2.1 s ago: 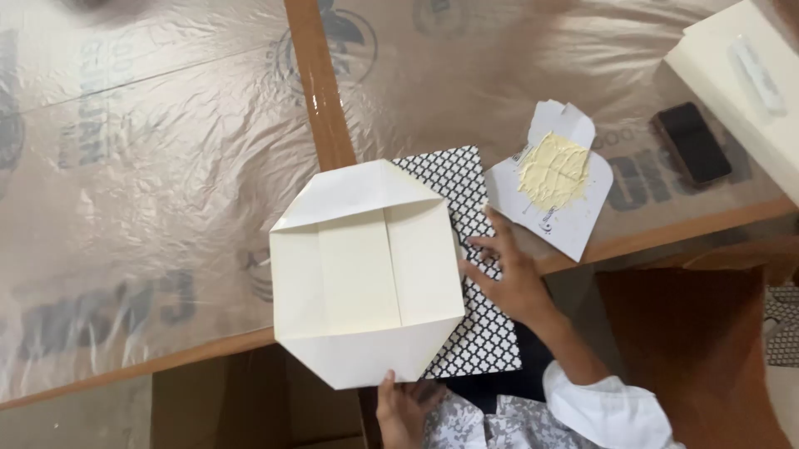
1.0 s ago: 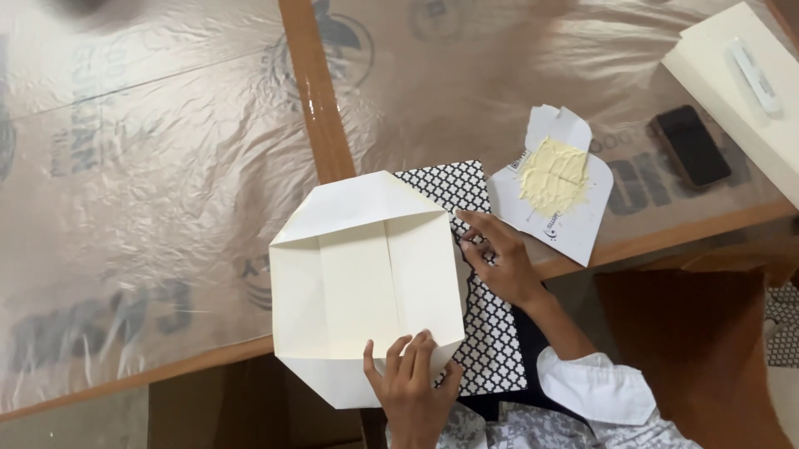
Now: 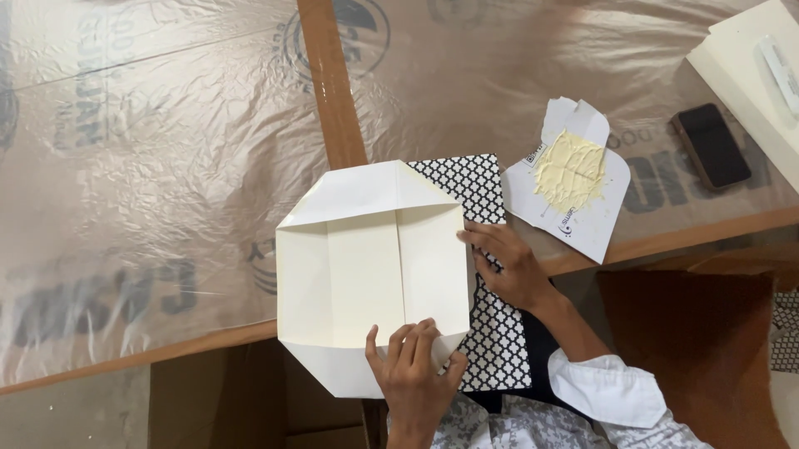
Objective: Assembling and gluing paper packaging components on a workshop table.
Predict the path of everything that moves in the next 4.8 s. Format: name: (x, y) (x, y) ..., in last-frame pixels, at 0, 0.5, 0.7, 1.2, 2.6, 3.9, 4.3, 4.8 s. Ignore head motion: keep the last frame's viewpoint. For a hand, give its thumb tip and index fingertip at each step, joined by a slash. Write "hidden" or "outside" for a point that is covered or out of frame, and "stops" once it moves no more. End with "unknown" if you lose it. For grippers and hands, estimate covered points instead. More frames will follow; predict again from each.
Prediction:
black-and-white patterned paper bag: (399, 278) (400, 279) (399, 278) (398, 274) (396, 279) (384, 247) stops
left hand: (449, 349)/(435, 332) (453, 348)/(432, 329) (452, 347)/(433, 329) (453, 347)/(435, 326) (446, 343)/(428, 323) (432, 319)/(409, 293) stops
right hand: (477, 255)/(462, 233) (486, 308)/(465, 287) (488, 325)/(466, 305) (494, 341)/(468, 323) (478, 267)/(458, 246) (591, 264)/(598, 238) (561, 226)/(580, 197) (562, 227)/(567, 210)

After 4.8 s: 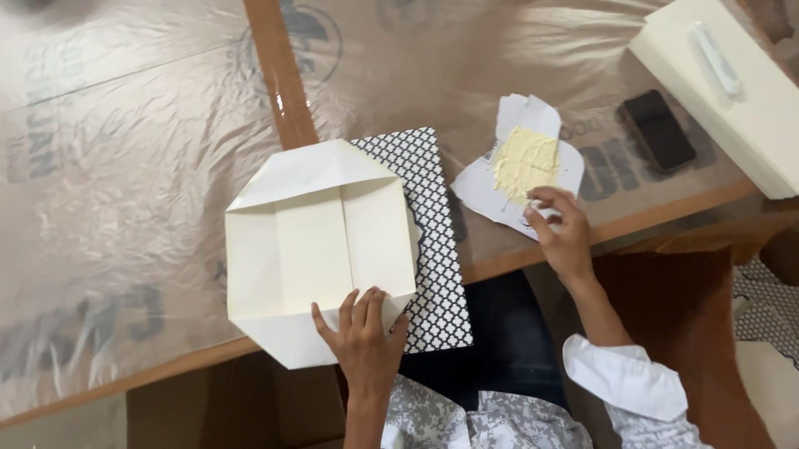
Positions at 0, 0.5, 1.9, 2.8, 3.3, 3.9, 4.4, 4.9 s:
black-and-white patterned paper bag: (347, 249) (345, 247) hidden (353, 273) (352, 269) (359, 272) (359, 270) (372, 269)
right hand: (522, 215)/(526, 198) (422, 211)/(408, 188) (455, 267)/(432, 245) (462, 314)/(432, 296) (537, 265)/(534, 241) (535, 219)/(550, 187) (541, 220)/(546, 203) (590, 261)/(577, 242)

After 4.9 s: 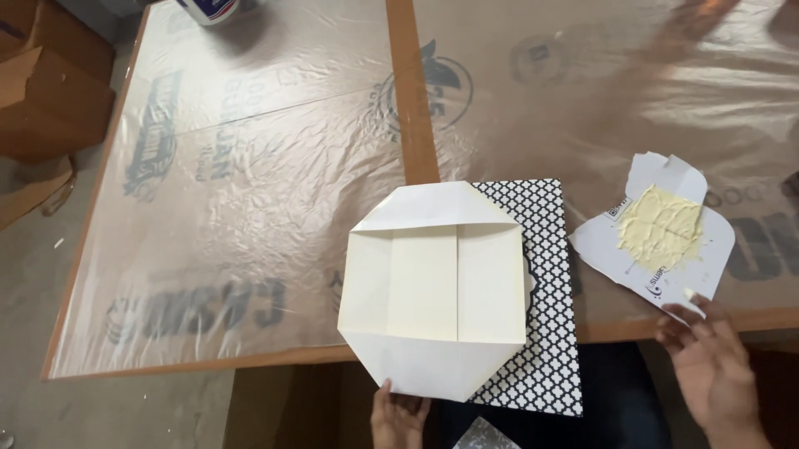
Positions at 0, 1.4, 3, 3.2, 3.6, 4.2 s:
black-and-white patterned paper bag: (459, 294) (501, 62) hidden hidden hidden hidden
left hand: (385, 382)/(395, 372) (504, 297)/(499, 292) (510, 395)/(507, 370) (483, 317)/(478, 311) (461, 287)/(454, 300) (464, 288)/(457, 300)
right hand: (707, 328)/(692, 306) (563, 321)/(581, 286) (521, 289)/(533, 240) (521, 291)/(532, 243) stops

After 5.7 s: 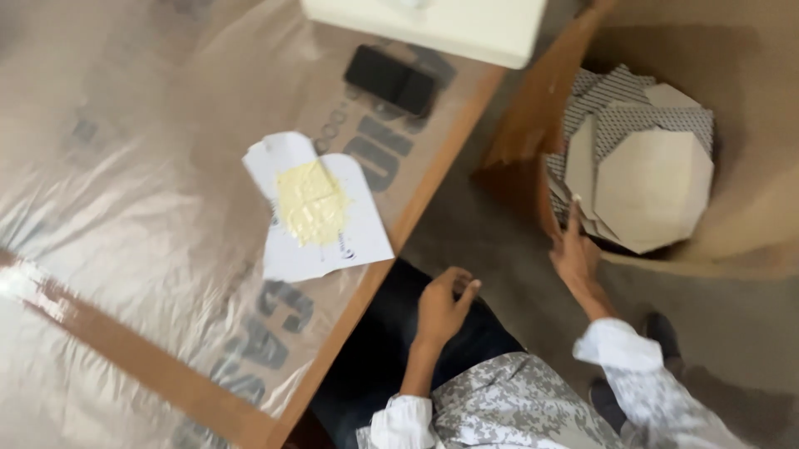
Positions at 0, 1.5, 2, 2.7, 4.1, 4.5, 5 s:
stack of patterned paper bags: (649, 175) (549, 233) (537, 236) (545, 224) (229, 209) (51, 369) (55, 384)
left hand: (475, 280)/(467, 276) (405, 337)/(397, 337) (412, 342)/(405, 336) (413, 338)/(406, 332) outside outside (320, 415)/(296, 418)
right hand: (554, 245)/(581, 199) (489, 229)/(470, 175) (513, 236)/(468, 193) (525, 225)/(475, 221) (255, 121)/(245, 14) (97, 346)/(110, 269) (410, 289)/(405, 270)

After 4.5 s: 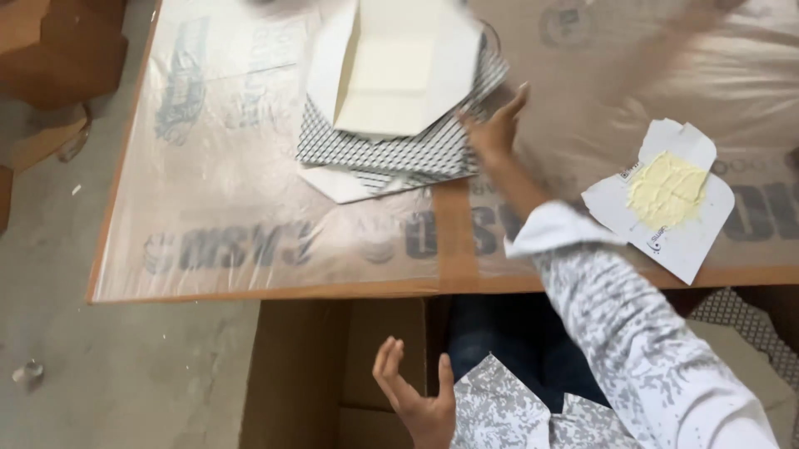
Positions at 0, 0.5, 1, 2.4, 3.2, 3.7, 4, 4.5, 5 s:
stack of patterned paper bags: (743, 343) (743, 343) (743, 343) (772, 385) outside (650, 304) (542, 208) (391, 71) (368, 47)
left hand: (445, 359)/(403, 344) (562, 305)/(555, 286) (701, 395)/(713, 372) (697, 397)/(686, 376) (715, 407)/(704, 384) (734, 438)/(741, 396) (728, 381)/(728, 332) (448, 294)/(413, 270) (436, 178)/(424, 169)
right hand: (458, 114)/(533, 83) (702, 320)/(748, 302) (712, 381)/(774, 374) (709, 348)/(728, 318) outside unknown

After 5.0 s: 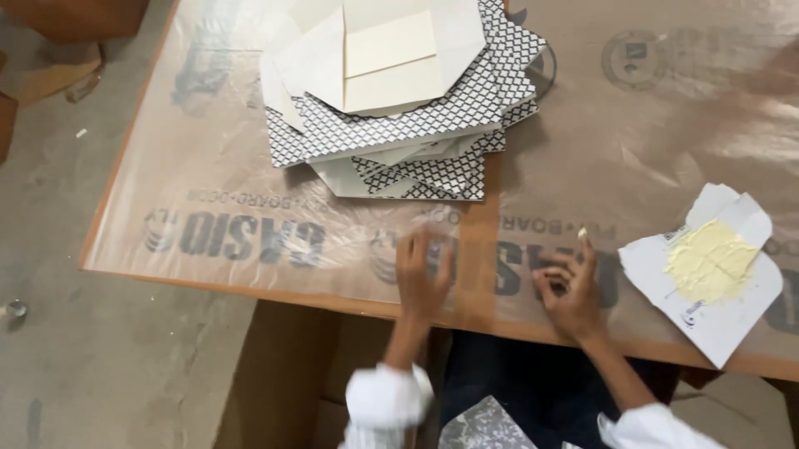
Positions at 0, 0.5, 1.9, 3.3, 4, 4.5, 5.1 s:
black-and-white patterned paper bag: (381, 69) (391, 73) (444, 313) (443, 328) (439, 325) stops
left hand: (448, 243)/(436, 231) (446, 91)/(425, 80) (412, 355)/(404, 367) (471, 434)/(459, 415) (467, 437)/(453, 414) (461, 437)/(447, 412) (462, 433)/(448, 407)
right hand: (537, 272)/(585, 230) (552, 271)/(600, 232) (525, 303)/(596, 259) (582, 324)/(582, 294) (579, 321)/(572, 303) (576, 370)/(563, 350) (573, 427)/(555, 407)

